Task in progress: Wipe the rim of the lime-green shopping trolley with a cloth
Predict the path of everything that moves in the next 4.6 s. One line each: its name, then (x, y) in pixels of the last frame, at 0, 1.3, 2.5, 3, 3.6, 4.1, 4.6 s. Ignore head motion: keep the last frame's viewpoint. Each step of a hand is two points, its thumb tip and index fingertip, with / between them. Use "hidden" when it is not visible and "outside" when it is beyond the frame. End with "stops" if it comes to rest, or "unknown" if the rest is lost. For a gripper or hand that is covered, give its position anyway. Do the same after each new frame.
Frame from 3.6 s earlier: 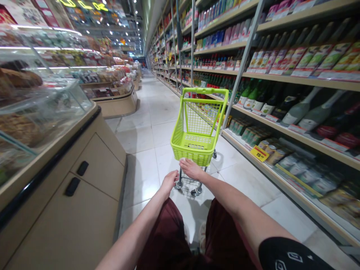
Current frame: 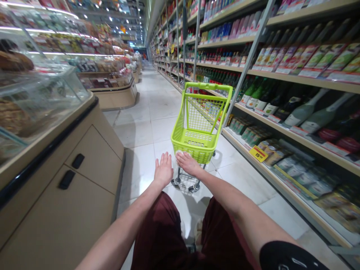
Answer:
lime-green shopping trolley: (199, 133) (201, 136) (193, 145) (194, 145) (195, 145) (191, 149) (192, 148)
small white cloth: (178, 154) (214, 145) (184, 167) (184, 168) (184, 168) (187, 168) (183, 163)
left hand: (170, 168)/(170, 155) (180, 154)/(185, 146) (179, 186)/(177, 162) unknown
right hand: (179, 163)/(176, 160) (219, 153)/(214, 146) (190, 173)/(184, 160) unknown

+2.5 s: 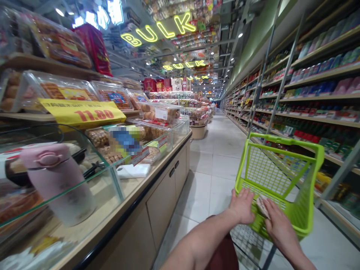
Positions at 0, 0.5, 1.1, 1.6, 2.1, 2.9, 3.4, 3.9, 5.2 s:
lime-green shopping trolley: (276, 189) (277, 189) (279, 190) (274, 191) (276, 192) (280, 194) (291, 200) (295, 201) (289, 196)
small white cloth: (262, 206) (262, 206) (263, 206) (267, 207) (262, 200) (258, 204) (261, 209) (270, 214) (300, 227)

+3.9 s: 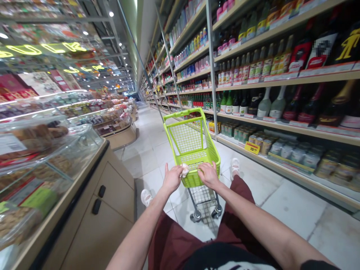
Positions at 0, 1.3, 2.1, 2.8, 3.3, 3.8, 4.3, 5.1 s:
lime-green shopping trolley: (191, 151) (186, 151) (184, 156) (183, 159) (181, 162) stops
small white cloth: (184, 170) (197, 165) (186, 158) (181, 159) (155, 153) (153, 153) (180, 162) (166, 159)
left hand: (180, 175)/(184, 172) (192, 171)/(197, 166) (183, 164)/(187, 159) (178, 163)/(183, 159) (150, 160)/(154, 152) (149, 161)/(154, 153) (176, 168)/(179, 155) (164, 158)/(168, 156)
right hand: (198, 170)/(197, 171) (206, 175)/(208, 179) (211, 171)/(208, 164) (203, 176)/(200, 164) (206, 171)/(203, 161) (201, 170)/(200, 159) (180, 169)/(179, 155) (168, 159)/(163, 152)

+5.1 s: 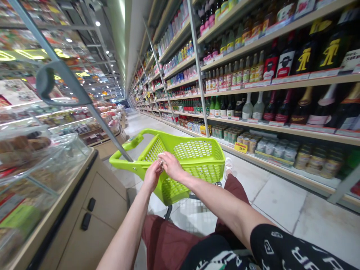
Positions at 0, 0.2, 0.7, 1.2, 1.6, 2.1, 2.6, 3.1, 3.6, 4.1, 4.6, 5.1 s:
small white cloth: (161, 162) (166, 161) (173, 160) (203, 157) (195, 156) (202, 153) (201, 160) (181, 167) (161, 153) (196, 154) (211, 149) (169, 157)
left hand: (160, 161)/(163, 159) (160, 166)/(158, 158) (163, 169)/(160, 161) (163, 171)/(161, 160) (166, 172)/(162, 159) (168, 172)/(165, 160) (165, 172)/(162, 160) (184, 169)/(183, 166) (152, 165)/(149, 156) (153, 171)/(152, 161) (158, 173)/(156, 161) (151, 172)/(150, 160)
right hand: (164, 162)/(158, 156) (169, 164)/(163, 158) (177, 162)/(171, 157) (208, 163)/(200, 159) (199, 166)/(191, 162) (205, 164)/(197, 156) (208, 160)/(202, 153) (186, 166)/(179, 159) (165, 161)/(159, 151) (201, 161)/(194, 153) (215, 155)/(209, 149) (177, 163)/(167, 155)

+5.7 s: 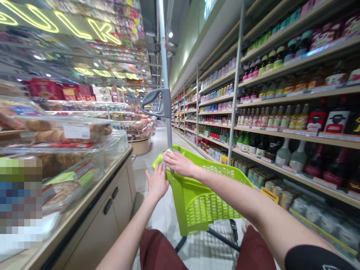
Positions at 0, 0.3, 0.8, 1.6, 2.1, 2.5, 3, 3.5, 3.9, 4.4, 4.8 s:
lime-green shopping trolley: (201, 191) (204, 193) (205, 193) (204, 190) (205, 187) (204, 186) (203, 186) (203, 184) (207, 185) (211, 188) (206, 183)
small white cloth: (167, 156) (166, 125) (164, 150) (166, 155) (175, 198) (178, 190) (182, 181) (195, 177) (199, 193) (204, 201) (215, 202)
left hand: (166, 179)/(166, 166) (166, 180)/(166, 167) (165, 180)/(164, 165) (168, 183)/(166, 168) (167, 199)/(167, 184) (170, 197)/(168, 182) (175, 198)/(175, 182) (183, 201)/(184, 184) (194, 207)/(195, 190) (198, 208)/(197, 191) (206, 208)/(209, 192)
right hand: (172, 166)/(164, 164) (172, 138)/(163, 133) (171, 159)/(162, 155) (171, 163)/(163, 160) (178, 207)/(172, 203) (181, 200)/(174, 196) (188, 191)/(180, 185) (201, 190)/(193, 183) (203, 204)/(194, 198) (216, 212)/(204, 204) (225, 213)/(213, 205)

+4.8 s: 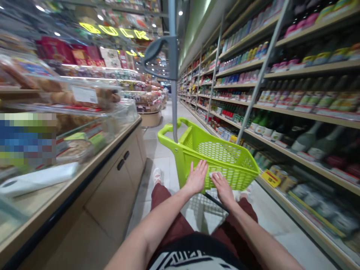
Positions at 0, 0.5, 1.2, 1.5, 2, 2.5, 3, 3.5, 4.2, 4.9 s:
small white cloth: (213, 175) (222, 169) (230, 179) (241, 169) (253, 171) (258, 172) (247, 172) (231, 179) (223, 164) (213, 160)
left hand: (203, 178)/(208, 165) (211, 180)/(217, 168) (220, 183)/(227, 174) (226, 181)/(233, 172) unknown
right hand: (220, 185)/(211, 178) (223, 180)/(216, 171) (232, 188)/(225, 180) (243, 181)/(237, 171) (254, 185)/(249, 174) (261, 187)/(255, 175) (249, 186)/(244, 174) (236, 190)/(229, 179) (227, 178)/(221, 168) (217, 172)/(211, 163)

